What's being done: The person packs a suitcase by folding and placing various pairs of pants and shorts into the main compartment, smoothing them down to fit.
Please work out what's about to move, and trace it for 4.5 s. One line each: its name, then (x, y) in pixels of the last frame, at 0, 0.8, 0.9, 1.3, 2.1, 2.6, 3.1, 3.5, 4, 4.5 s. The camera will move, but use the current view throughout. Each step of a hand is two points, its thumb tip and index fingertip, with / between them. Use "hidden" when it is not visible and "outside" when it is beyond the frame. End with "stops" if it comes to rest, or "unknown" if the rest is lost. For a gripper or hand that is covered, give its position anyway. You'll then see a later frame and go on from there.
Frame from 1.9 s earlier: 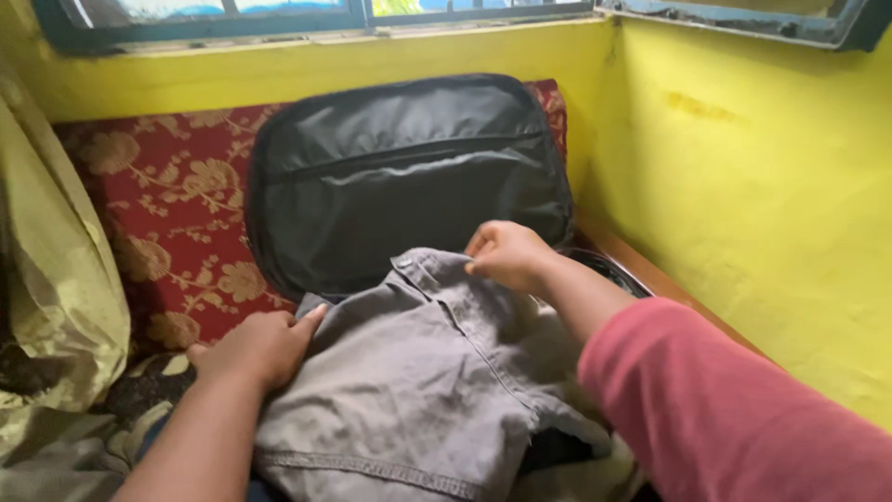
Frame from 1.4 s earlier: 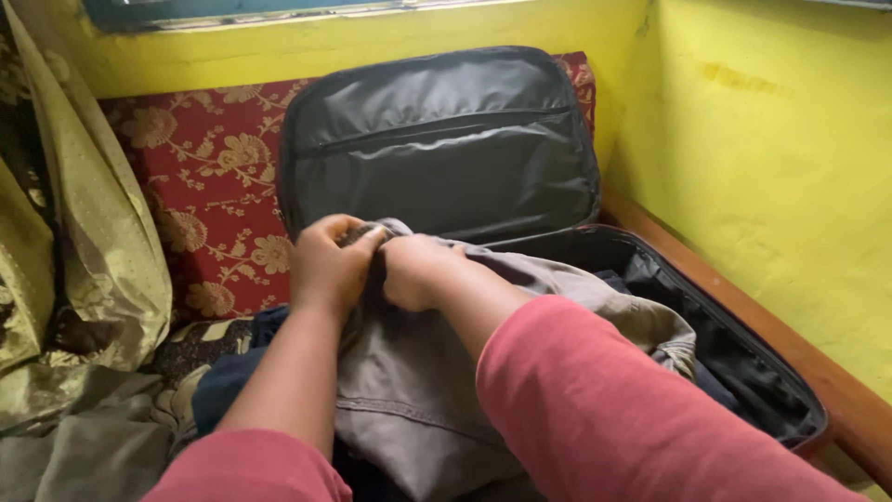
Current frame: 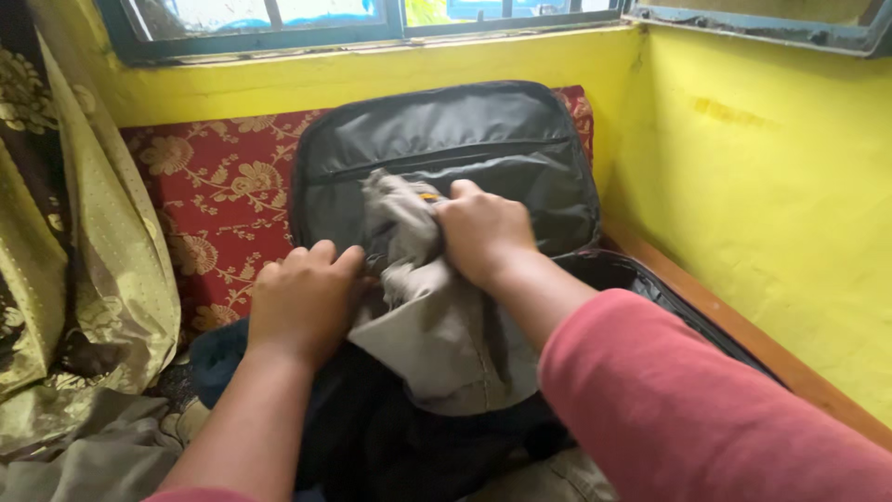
grey cargo pants: (439, 314) (523, 299) (508, 302) (430, 337) (454, 329) (447, 325) (470, 322) (461, 338) (449, 346) (445, 351)
dark navy garment: (348, 418) (180, 378) (209, 391) (317, 441) (317, 441) (302, 417) (249, 416) (210, 411) (162, 431) (196, 407)
left hand: (365, 279)/(351, 270) outside unknown
right hand: (450, 229)/(441, 233) (623, 186)/(607, 185) (610, 190)/(594, 185) (418, 269)/(408, 263) (398, 326)/(393, 311) (415, 268)/(426, 254) (437, 283)/(456, 269) (417, 316)/(430, 305) (410, 288)/(406, 280) (449, 310)/(432, 257)

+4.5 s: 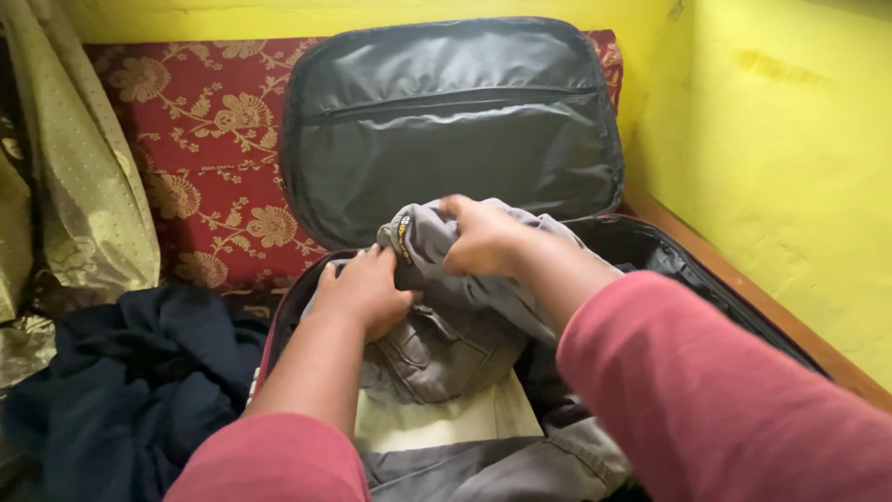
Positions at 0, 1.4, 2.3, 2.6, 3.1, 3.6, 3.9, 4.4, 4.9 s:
grey cargo pants: (453, 314) (488, 297) (487, 314) (487, 291) (474, 272) (484, 273) (476, 277) (485, 297) (478, 313)
left hand: (412, 296)/(392, 256) (400, 309)/(401, 306) (375, 259)/(386, 225) (372, 120)/(348, 122) (175, 17)/(141, 16) (213, 120)/(181, 54) (225, 136)/(207, 104) (279, 198)/(284, 197) (278, 213)/(256, 227)
right hand: (459, 270)/(442, 212) (543, 173)/(542, 160) (519, 239)/(543, 258) (533, 245)/(501, 231) (597, 242)/(611, 247) (702, 181)/(681, 175) (701, 215)/(657, 225) (675, 187)/(685, 194) (649, 231)/(661, 223)

